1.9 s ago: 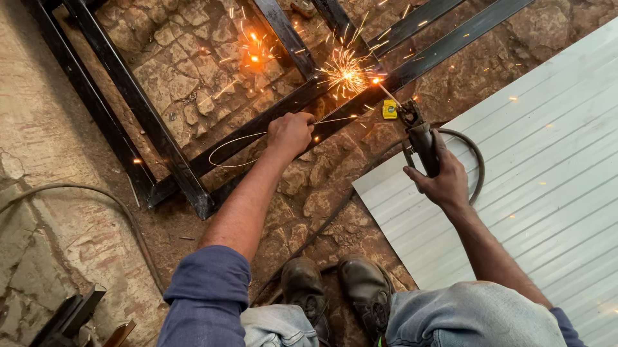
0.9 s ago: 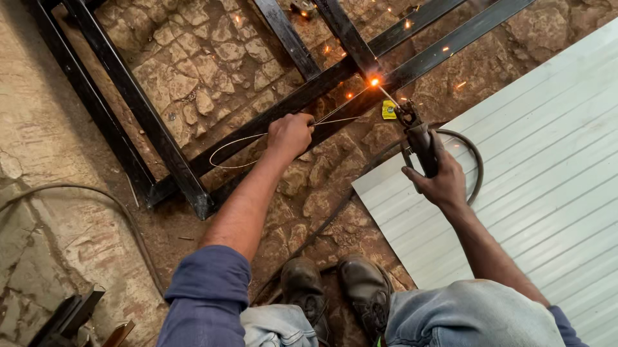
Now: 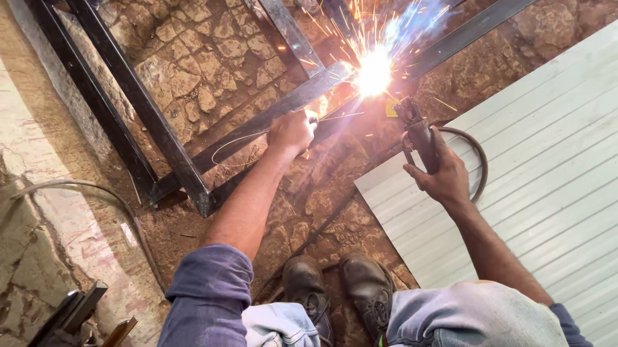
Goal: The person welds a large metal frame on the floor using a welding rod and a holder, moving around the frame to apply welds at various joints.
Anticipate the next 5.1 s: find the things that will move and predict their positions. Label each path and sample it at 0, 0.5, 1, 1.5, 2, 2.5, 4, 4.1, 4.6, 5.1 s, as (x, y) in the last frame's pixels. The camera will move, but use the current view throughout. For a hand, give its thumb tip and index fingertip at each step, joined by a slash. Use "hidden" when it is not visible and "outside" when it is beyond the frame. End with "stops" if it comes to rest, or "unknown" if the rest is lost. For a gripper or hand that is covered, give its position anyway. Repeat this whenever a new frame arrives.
thin looped filler wire: (290, 127) (290, 127) (274, 121) (213, 119) (193, 127) (138, 150) hidden hidden hidden hidden
left hand: (314, 125)/(316, 122) (315, 124)/(313, 118) (296, 115)/(296, 113) (228, 109)/(225, 103) (203, 112)/(201, 108) (143, 140)/(138, 134) unknown
right hand: (406, 165)/(430, 126) (404, 169)/(433, 127) (406, 168)/(435, 126) (404, 169)/(432, 127) (408, 167)/(433, 137) (410, 136)/(413, 127) unknown

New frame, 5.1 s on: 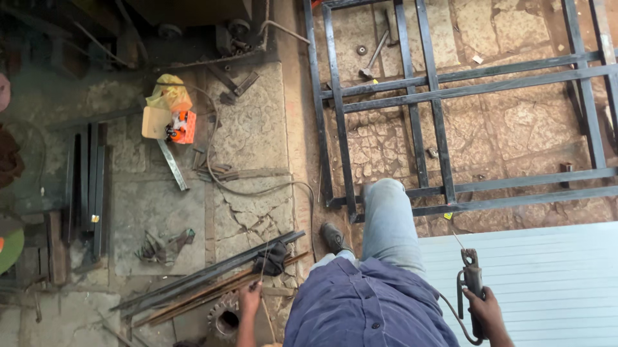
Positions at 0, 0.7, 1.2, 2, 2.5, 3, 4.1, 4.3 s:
black welding electrode holder with rod: (473, 284) (481, 191) (487, 133) (476, 116) (441, 107) (400, 173) (430, 112) (430, 114)
thin looped filler wire: (260, 286) (267, 184) (264, 105) outside hidden hidden (404, 95) (403, 96)
left hand: (264, 272)/(261, 276) (276, 175)/(271, 177) (271, 104)/(267, 107) outside unknown
right hand: (460, 283)/(474, 285) (473, 182)/(471, 191) (483, 127)/(478, 135) (470, 122)/(468, 130) (440, 108)/(434, 114) (428, 148)/(430, 152) (416, 110)/(439, 115) (417, 111)/(439, 115)

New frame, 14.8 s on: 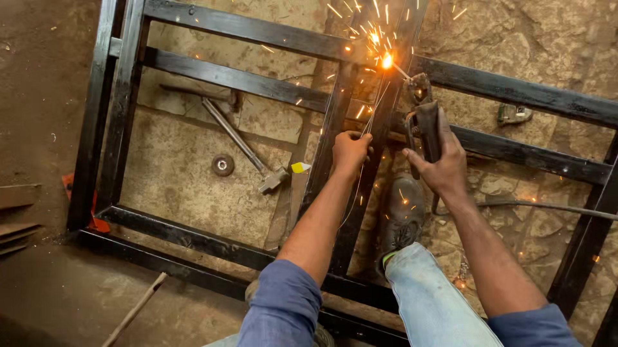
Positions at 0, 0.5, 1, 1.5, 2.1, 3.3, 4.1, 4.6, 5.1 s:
black welding electrode holder with rod: (427, 120) (424, 121) (424, 122) (422, 122) (423, 122) (458, 112) (449, 109) stops
thin looped filler wire: (366, 141) (366, 140) (366, 140) (364, 139) (363, 140) (372, 131) stops
left hand: (370, 135)/(366, 138) (370, 136)/(368, 140) (370, 133)/(370, 137) (369, 134)/(366, 138) (367, 134)/(367, 135) (380, 127)/(382, 116) (388, 127)/(389, 112) (389, 126)/(392, 124) (386, 126)/(388, 112)
right hand: (405, 153)/(442, 106) (403, 154)/(438, 107) (403, 154)/(437, 108) (402, 156)/(438, 109) (402, 155)/(435, 106) (432, 144)/(475, 101) (424, 140)/(465, 96) (424, 139)/(463, 92) (425, 141)/(467, 96)

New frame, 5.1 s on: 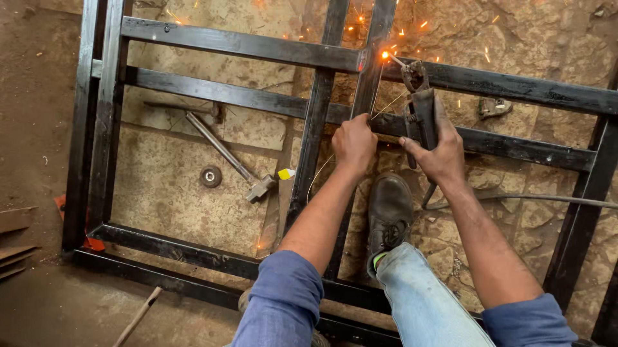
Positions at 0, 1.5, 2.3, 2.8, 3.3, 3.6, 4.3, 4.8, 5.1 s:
black welding electrode holder with rod: (423, 107) (421, 109) (419, 110) (420, 112) (419, 114) (419, 113) (418, 115) stops
left hand: (365, 128)/(366, 115) (369, 126)/(372, 118) (368, 124)/(372, 123) (366, 122)/(369, 120) (369, 128)/(372, 121) (370, 126)/(371, 121) (371, 125)/(374, 118) (375, 138)/(372, 127) (370, 123)/(372, 119)
right hand: (401, 141)/(439, 95) (399, 141)/(436, 93) (399, 144)/(430, 95) (401, 146)/(436, 100) (398, 148)/(430, 100) (398, 146)/(430, 99) (398, 149)/(429, 103) (399, 149)/(432, 103) (399, 153)/(433, 107)

